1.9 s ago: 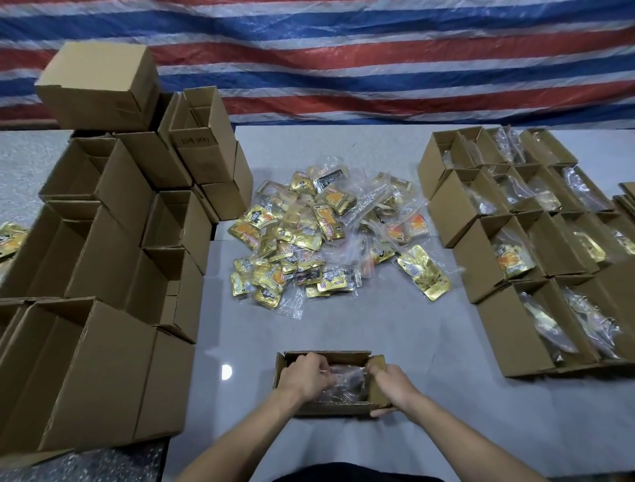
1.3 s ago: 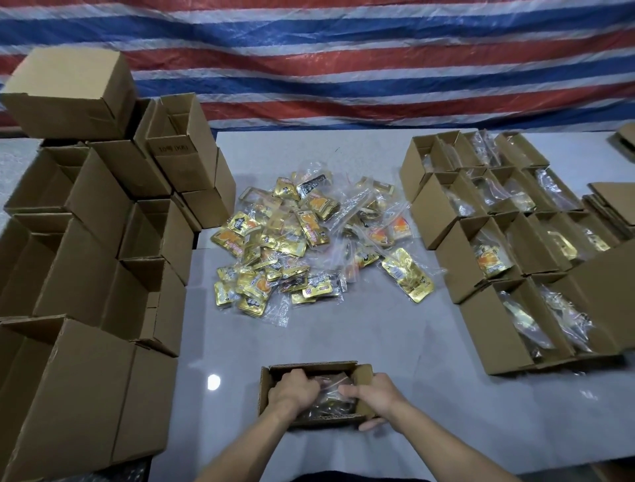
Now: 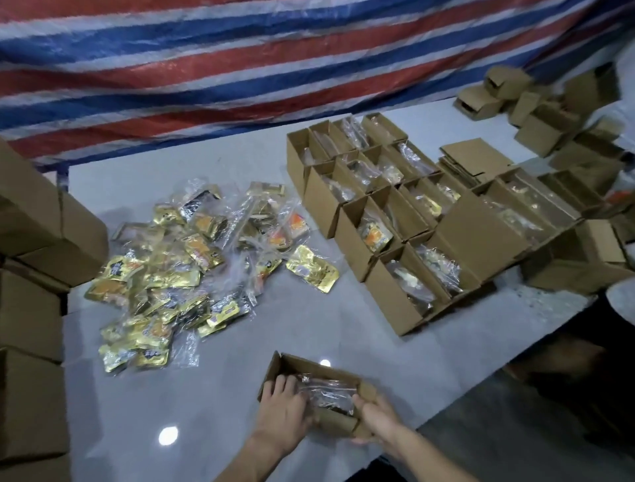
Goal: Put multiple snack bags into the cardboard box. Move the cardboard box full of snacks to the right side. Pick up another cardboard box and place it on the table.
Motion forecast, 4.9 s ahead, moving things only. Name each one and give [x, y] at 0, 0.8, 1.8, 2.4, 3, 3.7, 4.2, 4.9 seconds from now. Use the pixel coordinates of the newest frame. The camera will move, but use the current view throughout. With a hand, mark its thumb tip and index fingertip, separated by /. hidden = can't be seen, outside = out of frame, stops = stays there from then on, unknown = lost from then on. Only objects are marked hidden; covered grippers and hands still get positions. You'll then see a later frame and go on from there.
open cardboard box: [319, 398] [387, 305] [435, 261] [437, 268] [438, 267] [442, 262] stops
clear zip bag of snacks: [325, 395] [434, 279] [487, 225] [488, 230] [488, 230] [486, 228] hidden hidden
left hand: [316, 448]/[302, 426] [401, 259]/[395, 255] [443, 187]/[446, 194] [442, 195]/[443, 203] [443, 199]/[438, 203] [355, 235]/[347, 266] [49, 365]/[40, 355] outside
right hand: [351, 395]/[358, 397] [449, 308]/[445, 311] [499, 261]/[493, 274] [492, 270]/[488, 272] [494, 267]/[491, 269] [391, 283]/[391, 294] [198, 290]/[195, 310] [135, 344]/[130, 366]

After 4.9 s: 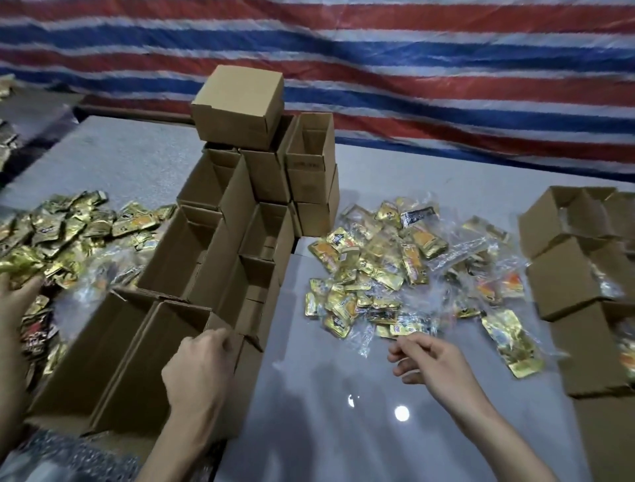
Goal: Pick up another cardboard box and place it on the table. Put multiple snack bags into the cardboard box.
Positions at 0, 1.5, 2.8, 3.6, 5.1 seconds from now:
open cardboard box: [164, 373] [412, 410] [461, 384] [438, 381] [427, 386]
clear zip bag of snacks: hidden hidden [419, 317] [436, 309] [430, 344]
left hand: [214, 355]/[226, 352] [364, 400]/[371, 403] [438, 329]/[438, 310] [419, 281]/[421, 288] [399, 311]/[412, 322]
right hand: [397, 337]/[390, 354] [458, 437]/[454, 421] [495, 410]/[492, 373] [468, 376]/[462, 358] [459, 400]/[450, 377]

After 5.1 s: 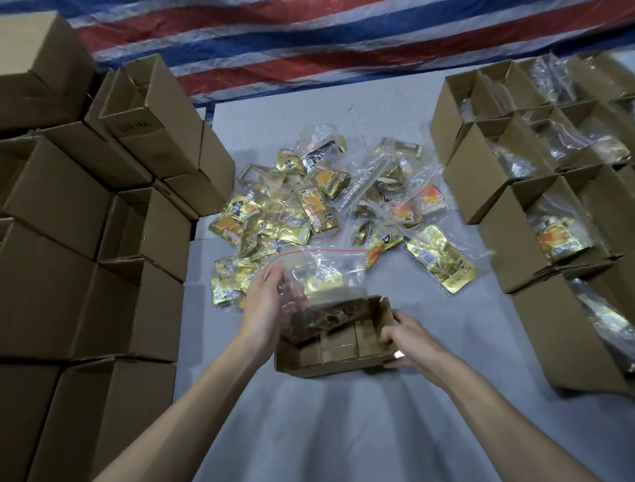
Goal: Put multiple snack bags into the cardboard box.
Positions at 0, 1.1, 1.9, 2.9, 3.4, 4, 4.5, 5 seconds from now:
open cardboard box: [335, 340] [332, 335] [339, 319] [340, 321] [340, 322] [340, 323] [340, 328] [335, 327]
clear zip bag of snacks: [322, 293] [342, 331] [341, 319] [344, 323] [342, 324] [342, 326] [342, 329] hidden
clear zip bag of dark snack packets: hidden [297, 259] [297, 259] [312, 245] [286, 225] [353, 208] [360, 249] [341, 297]
left hand: [278, 267]/[294, 274] [307, 331]/[308, 340] [329, 248]/[324, 261] [311, 232]/[297, 235] [263, 182]/[261, 197] [299, 163]/[307, 182] [310, 204]/[316, 222] [300, 254]/[310, 258]
right hand: [384, 340]/[373, 318] [379, 331]/[373, 322] [386, 318]/[377, 317] [389, 319]/[384, 309] [385, 319]/[382, 310] [384, 321]/[382, 310] [387, 323]/[384, 311] [374, 337]/[376, 316]

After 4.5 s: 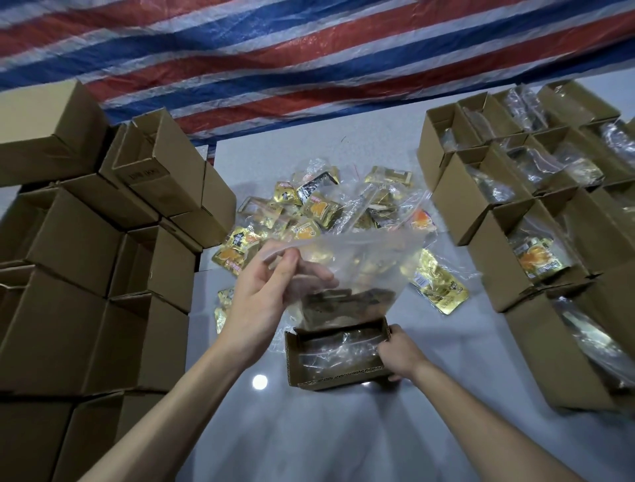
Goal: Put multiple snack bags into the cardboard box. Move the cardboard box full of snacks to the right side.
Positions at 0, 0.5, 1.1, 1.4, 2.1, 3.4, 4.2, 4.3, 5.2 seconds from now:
open cardboard box: [337, 354] [331, 354] [331, 359] [330, 361] [328, 361] [619, 327] outside outside outside
clear zip bag of dark snack packets: [345, 283] [334, 326] [340, 354] [339, 353] [342, 360] [552, 325] outside outside outside
left hand: [295, 249]/[302, 263] [292, 289]/[302, 292] [309, 337]/[317, 344] [295, 337]/[298, 340] [332, 366]/[329, 377] [495, 256]/[502, 259] [632, 247]/outside outside outside/[619, 233]
right hand: [381, 347]/[379, 336] [369, 362]/[371, 341] [378, 374]/[367, 351] [378, 374]/[368, 348] [371, 356]/[365, 356] [626, 379]/[599, 383] outside outside outside

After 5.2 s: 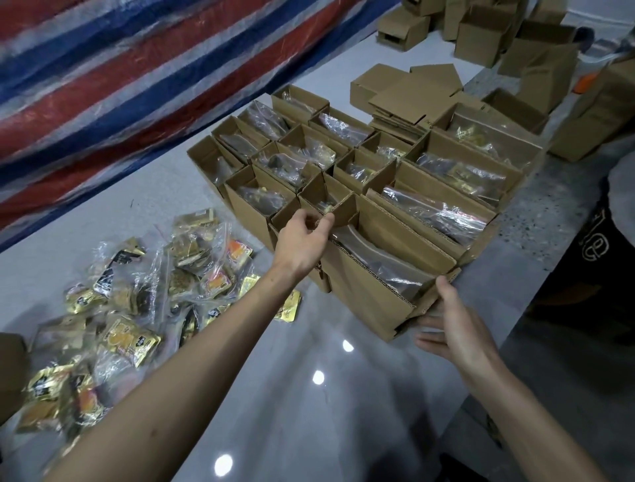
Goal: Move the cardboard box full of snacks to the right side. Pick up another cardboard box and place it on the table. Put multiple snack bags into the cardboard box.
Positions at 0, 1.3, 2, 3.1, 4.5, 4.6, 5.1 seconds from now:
open cardboard box: [382, 266] [373, 281] stops
open cardboard box: outside outside outside [180, 462] [230, 463] [231, 464] [221, 467]
clear zip bag of orange and gold snacks: hidden hidden hidden [157, 372] [157, 372] [157, 372] [107, 393]
left hand: [331, 210]/[324, 218] outside outside outside [155, 375]/[156, 355] [158, 375]/[165, 359] [48, 415]/[53, 415]
right hand: [438, 277]/[422, 306] outside outside outside [238, 439]/[219, 441] [237, 440]/[220, 440] [231, 441]/[222, 439]

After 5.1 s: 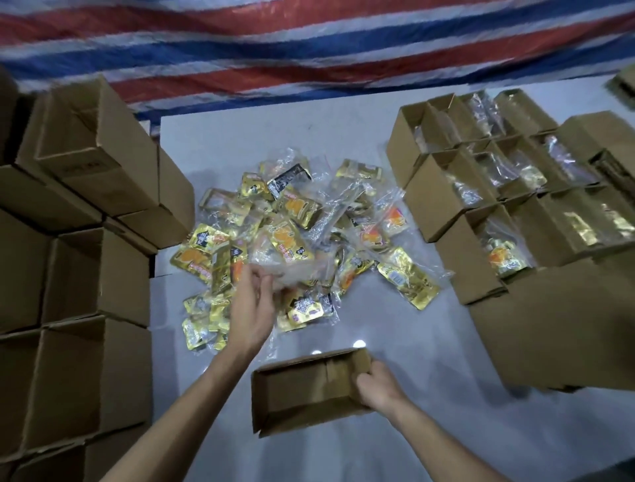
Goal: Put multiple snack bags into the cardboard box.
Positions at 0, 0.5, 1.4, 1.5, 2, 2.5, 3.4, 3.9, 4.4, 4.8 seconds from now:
open cardboard box: [312, 391] [313, 384] [321, 396] [318, 391] [317, 391] [307, 391] [312, 390] [322, 379] [317, 378] [343, 354]
clear zip bag of orange and gold snacks: [293, 281] [311, 334] [316, 367] [309, 359] [318, 382] [315, 391] [325, 386] [318, 382] [317, 380] [340, 358]
left hand: [266, 274]/[268, 276] [259, 326]/[267, 327] [274, 345]/[278, 351] [271, 347]/[273, 355] [283, 384]/[275, 384] [278, 401]/[283, 375] [305, 386]/[301, 376] [312, 293]/[302, 309] [311, 248]/[299, 239] [351, 238]/[368, 221]
right hand: [361, 382]/[348, 374] [355, 375]/[349, 377] [357, 382]/[353, 378] [352, 384]/[348, 382] [360, 385]/[349, 379] [355, 381]/[349, 380] [354, 380]/[349, 382] [364, 365]/[359, 365] [366, 363]/[354, 364] [389, 345]/[379, 346]

